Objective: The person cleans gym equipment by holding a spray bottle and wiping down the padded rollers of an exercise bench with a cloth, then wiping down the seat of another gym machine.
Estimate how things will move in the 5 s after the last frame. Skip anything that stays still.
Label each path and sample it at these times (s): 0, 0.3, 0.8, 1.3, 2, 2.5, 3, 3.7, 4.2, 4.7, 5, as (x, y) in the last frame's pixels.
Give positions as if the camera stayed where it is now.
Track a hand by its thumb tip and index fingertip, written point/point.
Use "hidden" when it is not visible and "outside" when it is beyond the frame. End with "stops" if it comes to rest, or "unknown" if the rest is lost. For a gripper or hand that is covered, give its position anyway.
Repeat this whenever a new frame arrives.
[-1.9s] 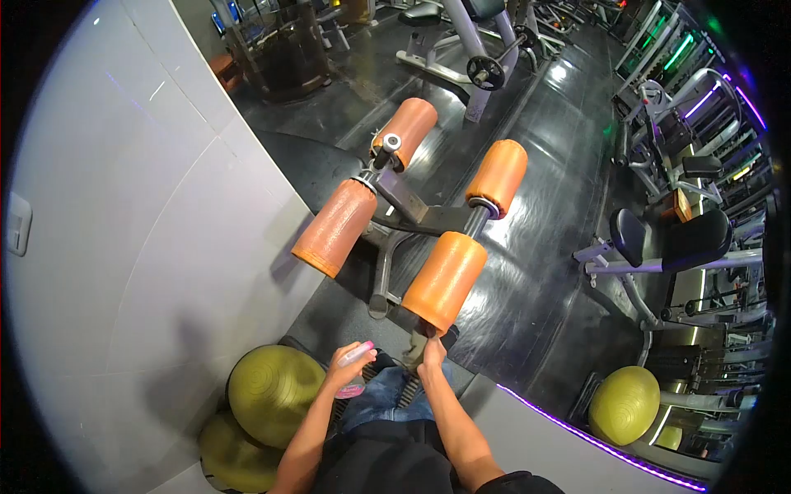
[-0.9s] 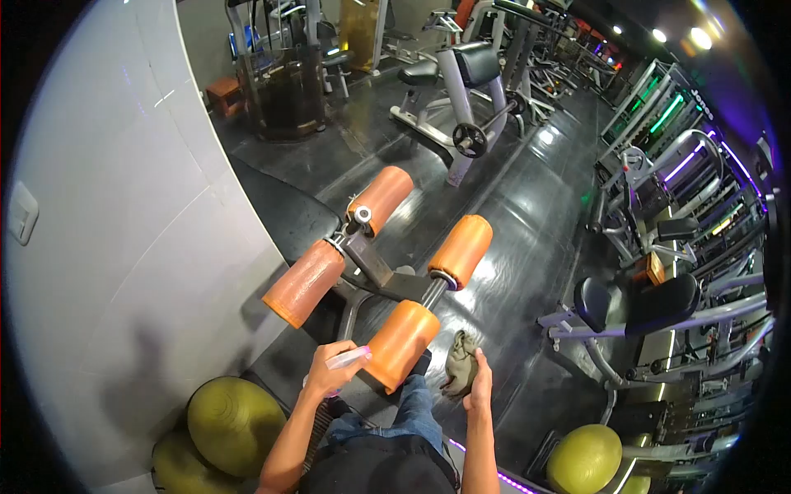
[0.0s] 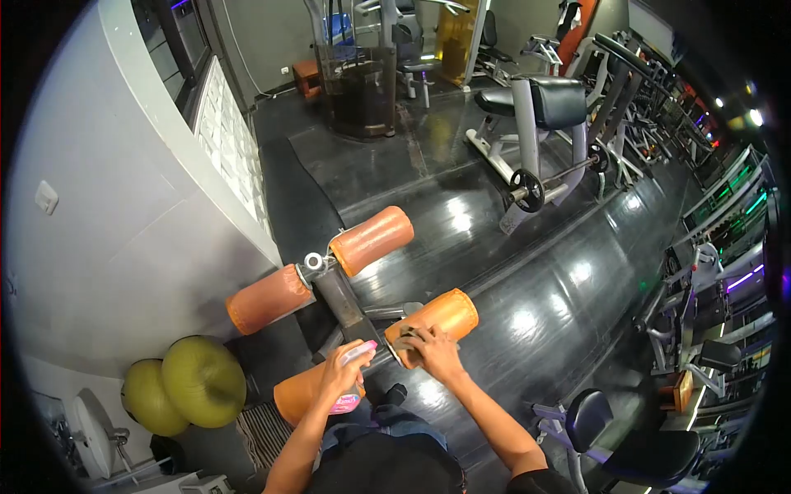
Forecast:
clear spray bottle with pink nozzle: (350, 379) (351, 376) (343, 352) (340, 334) (355, 338) (355, 336) (355, 337) (365, 342) (361, 333) stops
olive-grey cleaning cloth: (410, 340) (456, 307) (418, 331) (438, 326) (465, 312) (429, 336) (417, 337) (471, 315) (409, 346) (448, 321) (401, 350)
left hand: (372, 348)/(370, 356) (372, 341)/(372, 350) (378, 335)/(374, 336) (381, 329)/(376, 328) (397, 343)/(386, 326) (392, 335)/(385, 326) (384, 327)/(385, 321) (404, 349)/(395, 331) (394, 335)/(385, 327) stops
right hand: (417, 352)/(406, 337) (457, 316)/(455, 301) (419, 340)/(409, 327) (435, 338)/(434, 318) (461, 324)/(463, 306) (432, 347)/(423, 334) (416, 349)/(410, 334) (469, 327)/(469, 309) (412, 356)/(403, 342) (444, 331)/(444, 315) (403, 366)/(391, 350)

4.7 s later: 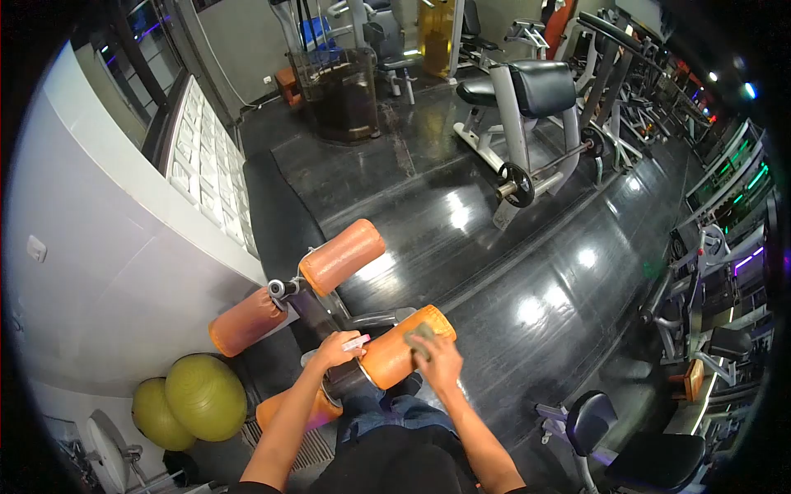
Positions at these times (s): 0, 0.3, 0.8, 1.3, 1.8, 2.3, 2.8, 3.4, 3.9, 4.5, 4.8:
clear spray bottle with pink nozzle: (334, 352) (332, 350) (343, 356) (341, 351) (335, 345) (338, 343) (341, 337) (351, 339) (354, 340) (396, 322) (397, 327)
olive-grey cleaning cloth: (420, 340) (372, 370) (449, 334) (405, 355) (381, 362) (447, 328) (388, 365) (391, 369) (482, 334) (444, 313) (451, 325)
orange padded roller: (407, 346) (409, 345) (407, 346) (409, 345) (408, 343) (404, 345) (407, 345) (410, 344) (412, 342) (421, 336) (419, 337)
left hand: (366, 351)/(359, 343) (364, 349)/(358, 343) (378, 365)/(372, 347) (375, 359)/(372, 341) (368, 347)/(364, 338) (382, 349)/(370, 338) (376, 336)/(369, 330) (389, 351)/(377, 337) (392, 349)/(383, 334) (430, 335)/(414, 314) (426, 337)/(412, 316)
right hand: (416, 350)/(415, 334) (376, 385)/(362, 371) (445, 341)/(450, 326) (409, 366)/(402, 351) (381, 372)/(371, 355) (443, 339)/(444, 320) (394, 377)/(383, 364) (395, 383)/(389, 369) (476, 344)/(479, 329) (443, 315)/(439, 305) (449, 331)/(440, 322)

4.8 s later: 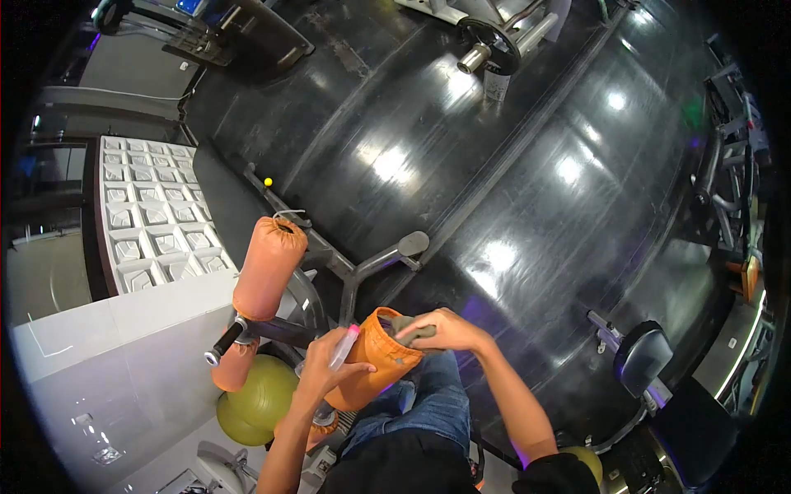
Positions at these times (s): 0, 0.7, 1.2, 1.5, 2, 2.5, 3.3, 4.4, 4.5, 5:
clear spray bottle with pink nozzle: (331, 368) (333, 362) (330, 358) (330, 356) (292, 383) (260, 426) (280, 421) (278, 422) (278, 422) (281, 416)
olive-grey cleaning cloth: (414, 330) (415, 319) (404, 317) (438, 340) (412, 382) (325, 419) (335, 405) (367, 403) (362, 405) (339, 413)
left hand: (375, 366)/(353, 339) (376, 364)/(352, 339) (374, 365)/(352, 336) (374, 364)/(352, 337) (320, 372)/(311, 360) (270, 422)/(264, 412) (305, 432)/(297, 420) (304, 430)/(294, 418) (304, 429)/(295, 418) (307, 426)/(294, 410)
right hand: (412, 341)/(398, 330) (420, 327)/(407, 315) (405, 320)/(396, 306) (433, 350)/(421, 336) (403, 378)/(408, 359) (326, 422)/(322, 408) (332, 409)/(332, 399) (365, 388)/(360, 385) (357, 390)/(355, 387) (336, 419)/(340, 404)

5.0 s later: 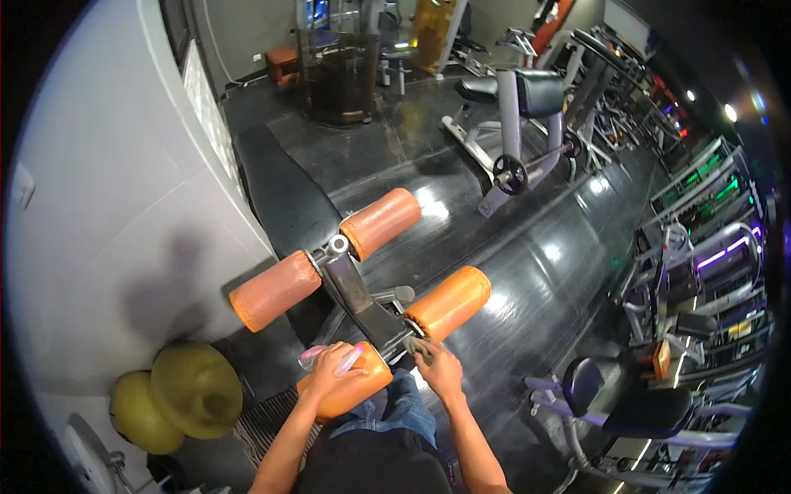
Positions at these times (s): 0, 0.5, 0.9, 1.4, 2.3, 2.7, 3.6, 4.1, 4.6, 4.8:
clear spray bottle with pink nozzle: (330, 359) (327, 357) (329, 353) (323, 354) (320, 332) (308, 287) stops
olive-grey cleaning cloth: (419, 347) (398, 321) (382, 336) (362, 324) (383, 313) (388, 312) (379, 303) (365, 313) (361, 317) (360, 327)
left hand: (368, 370)/(355, 351) (370, 361)/(354, 347) (361, 340)/(350, 338) (354, 341)/(347, 336) (340, 321)/(337, 316) (328, 275)/(325, 269) (320, 270)/(316, 266) stops
right hand: (415, 353)/(420, 339) (387, 314)/(388, 314) (382, 332)/(377, 329) (360, 332)/(358, 325) (381, 313)/(385, 306) (391, 308)/(393, 305) (378, 301)/(382, 297) (355, 320)/(356, 319) (351, 326)/(354, 326) (357, 323)/(363, 321)

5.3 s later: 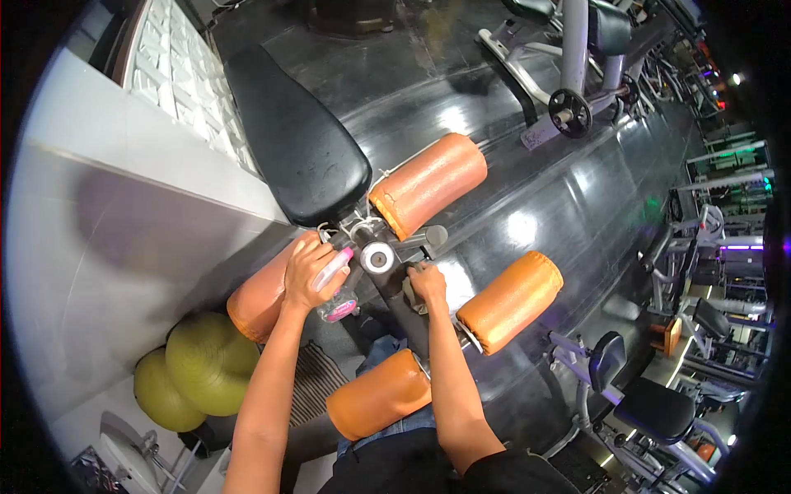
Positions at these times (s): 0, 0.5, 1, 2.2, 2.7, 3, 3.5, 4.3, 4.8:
olive-grey cleaning cloth: (414, 291) (397, 303) (390, 290) (400, 259) (397, 243) (404, 264) (378, 216) (353, 217) (341, 221)
left hand: (348, 268)/(346, 255) (350, 269)/(339, 262) (345, 267)/(343, 255) (347, 269)/(343, 258) (348, 271)/(341, 258) (349, 270)/(343, 261) (349, 270)/(343, 259) (349, 274)/(340, 265) (345, 272)/(335, 270)
right hand: (406, 266)/(418, 263) (391, 286)/(407, 281) (390, 299)/(385, 284) (386, 258)/(389, 242) (391, 242)/(400, 234) (401, 263)/(410, 258) (373, 223)/(375, 206) (350, 215)/(353, 203) (346, 230)/(338, 218)

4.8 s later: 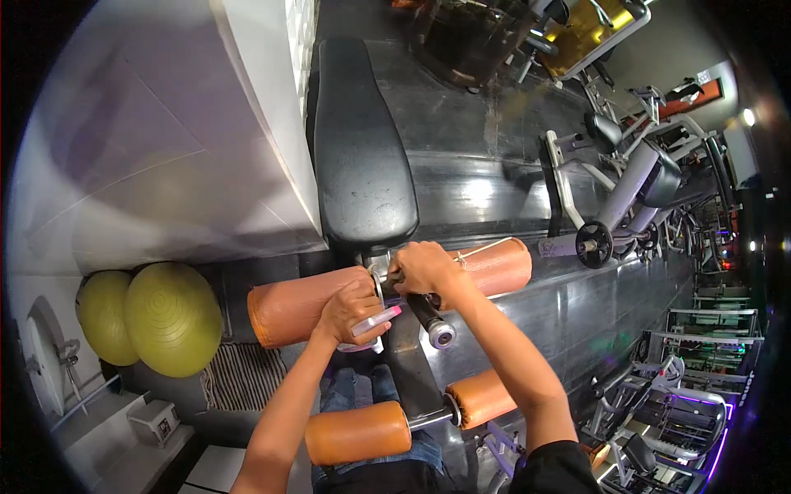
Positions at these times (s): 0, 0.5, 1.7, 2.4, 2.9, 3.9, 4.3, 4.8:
clear spray bottle with pink nozzle: (366, 330) (363, 331) (364, 334) (365, 332) (367, 332) (362, 368) (333, 419) (331, 437)
olive-grey cleaning cloth: (397, 274) (399, 286) (403, 334) (413, 287) (434, 308) (445, 351) (467, 338) (381, 412)
left hand: (386, 324)/(376, 317) (386, 323)/(373, 317) (388, 321)/(383, 313) (386, 316)/(380, 309) (389, 318)/(384, 307) (379, 352)/(373, 340) (378, 419)/(361, 413) (349, 432)/(344, 425)
right hand: (399, 285)/(394, 269) (404, 287)/(398, 282) (429, 307)/(420, 297) (416, 284)/(414, 267) (439, 318)/(429, 307) (433, 365)/(433, 345) (478, 325)/(478, 309) (388, 400)/(384, 376)

